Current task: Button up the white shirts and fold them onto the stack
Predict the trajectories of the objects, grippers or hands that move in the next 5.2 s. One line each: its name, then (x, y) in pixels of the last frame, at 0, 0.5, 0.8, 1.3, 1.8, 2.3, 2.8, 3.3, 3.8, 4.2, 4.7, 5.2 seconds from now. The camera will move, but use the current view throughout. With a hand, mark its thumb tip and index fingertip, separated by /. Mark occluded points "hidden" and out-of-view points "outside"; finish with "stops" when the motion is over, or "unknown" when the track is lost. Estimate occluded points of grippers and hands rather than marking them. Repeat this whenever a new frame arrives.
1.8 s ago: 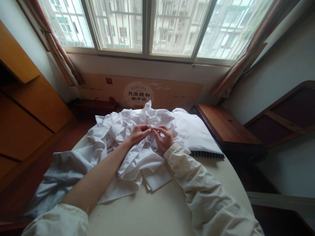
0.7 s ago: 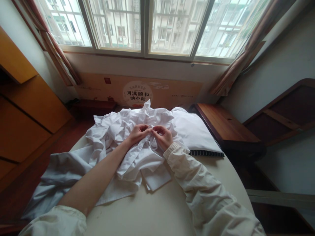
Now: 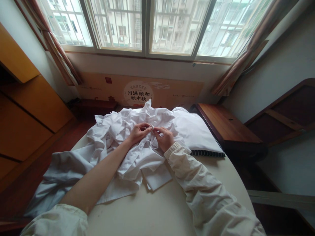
left hand: (153, 129)/(152, 129) (152, 128)/(152, 131) (153, 128)/(152, 131) (154, 129)/(152, 131) (151, 128)/(150, 128) (149, 123)/(148, 124) (145, 117)/(144, 119) (140, 139)/(138, 138) (140, 141)/(138, 139) (144, 138)/(145, 136) (147, 133)/(146, 134) (148, 133)/(147, 135)
right hand: (153, 130)/(152, 129) (152, 131)/(149, 129) (152, 132)/(150, 130) (152, 132)/(152, 133) (154, 129)/(152, 130) (152, 132)/(153, 133) (152, 134)/(152, 136) (153, 135)/(153, 131) (158, 141)/(159, 137) (153, 133)/(155, 134) (152, 135)/(151, 134) (148, 134)/(149, 135)

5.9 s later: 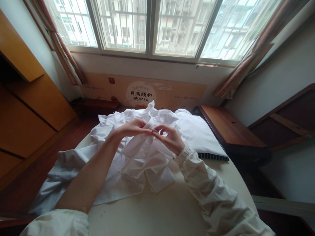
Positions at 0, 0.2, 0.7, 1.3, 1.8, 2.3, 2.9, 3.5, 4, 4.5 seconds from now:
left hand: (153, 133)/(150, 136) (153, 134)/(150, 136) (154, 132)/(153, 136) (154, 131)/(150, 135) (156, 130)/(153, 132) (156, 130)/(152, 133) (156, 131)/(153, 133) (157, 130)/(156, 130) (157, 126)/(155, 128) (152, 123)/(148, 125)
right hand: (152, 132)/(153, 132) (152, 133)/(154, 133) (156, 136)/(155, 136) (156, 135)/(153, 134) (155, 132)/(155, 131) (157, 132)/(156, 134) (155, 132)/(156, 134) (157, 130)/(157, 132) (157, 136)/(157, 136) (157, 134)/(158, 135)

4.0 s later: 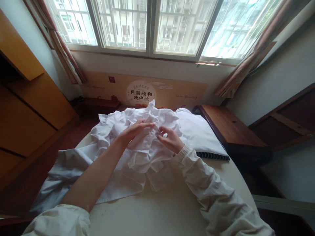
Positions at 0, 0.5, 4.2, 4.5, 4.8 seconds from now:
white button-up shirt: (149, 143) (148, 143) (148, 130) (151, 127) (149, 134)
left hand: (157, 125)/(155, 127) (152, 122)/(149, 124) (107, 106)/(102, 109) (105, 104)/(98, 107) (120, 114)/(116, 110)
right hand: (157, 135)/(157, 135) (157, 133)/(158, 134) (198, 102)/(197, 105) (206, 93)/(209, 98) (186, 123)/(191, 125)

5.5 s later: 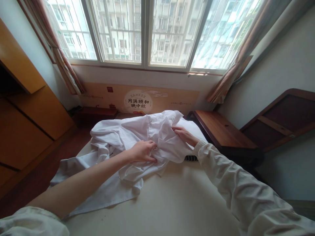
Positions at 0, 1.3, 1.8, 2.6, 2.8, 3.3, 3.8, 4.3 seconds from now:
white button-up shirt: (147, 142) (151, 143) (150, 144) (150, 144) (149, 145) (148, 154) (150, 156) (148, 157)
left hand: (156, 162)/(157, 149) (149, 155)/(148, 154) (149, 166)/(152, 158) (142, 167)/(148, 147) (137, 164)/(135, 158) (127, 174)/(128, 172) (135, 125)/(133, 125) (135, 128)/(130, 126)
right hand: (171, 130)/(168, 132) (214, 122)/(213, 120) (193, 134)/(195, 128) (188, 135)/(188, 135) (177, 154)/(177, 149) (187, 167)/(198, 177) (177, 121)/(181, 123) (170, 123)/(171, 122)

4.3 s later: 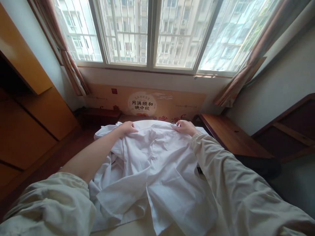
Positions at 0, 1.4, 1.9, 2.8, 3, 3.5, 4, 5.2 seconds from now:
left hand: (138, 133)/(134, 130) (138, 118)/(137, 118) (151, 121)/(150, 126) (155, 125)/(150, 129) (155, 125)/(153, 130) (150, 124)/(148, 125) (148, 121)/(152, 125) (144, 123)/(137, 119)
right hand: (176, 129)/(177, 127) (178, 119)/(179, 120) (174, 127)/(170, 124) (167, 137)/(170, 140) (166, 139)/(169, 141) (170, 129)/(172, 132) (171, 127)/(169, 124) (172, 111)/(173, 110)

